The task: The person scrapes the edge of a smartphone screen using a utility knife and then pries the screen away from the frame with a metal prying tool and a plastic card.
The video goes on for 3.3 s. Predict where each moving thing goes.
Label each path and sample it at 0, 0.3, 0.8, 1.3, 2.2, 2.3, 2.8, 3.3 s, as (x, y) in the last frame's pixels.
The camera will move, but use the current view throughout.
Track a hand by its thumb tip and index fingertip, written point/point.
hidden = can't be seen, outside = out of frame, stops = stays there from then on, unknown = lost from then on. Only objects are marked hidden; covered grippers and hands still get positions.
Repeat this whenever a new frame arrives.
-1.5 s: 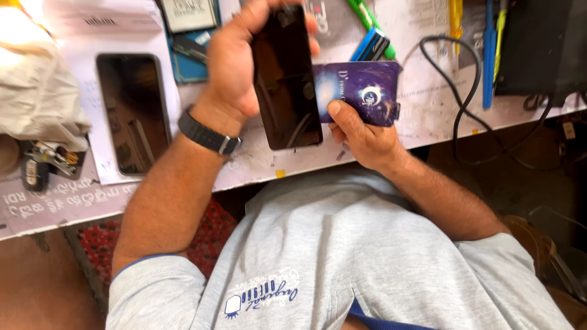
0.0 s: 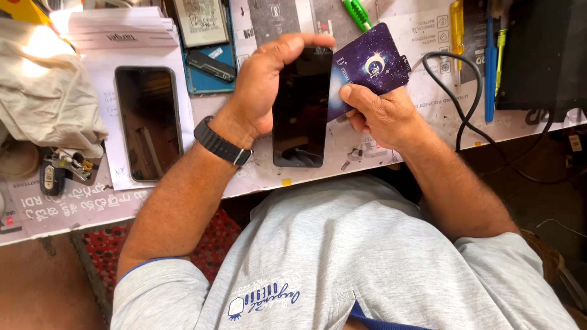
black smartphone: (302, 106) (302, 110) (303, 110) (303, 116) (301, 102) (297, 95) (288, 94) (293, 91)
purple plastic card: (367, 72) (367, 69) (367, 68) (366, 75) (360, 96) (359, 100) (355, 109) (348, 113)
left hand: (295, 40)/(328, 40) (300, 43)/(334, 45) (300, 46)/(332, 45) (293, 45)/(329, 44) (277, 38)/(307, 31) (271, 33)/(301, 32) (258, 27)/(293, 43) (284, 43)/(294, 37)
right hand: (344, 88)/(342, 96) (345, 87)/(346, 97) (345, 87)/(346, 96) (341, 91)/(342, 97) (350, 111)/(348, 119) (349, 112)/(346, 122) (343, 118)/(336, 129) (424, 101)/(431, 109)

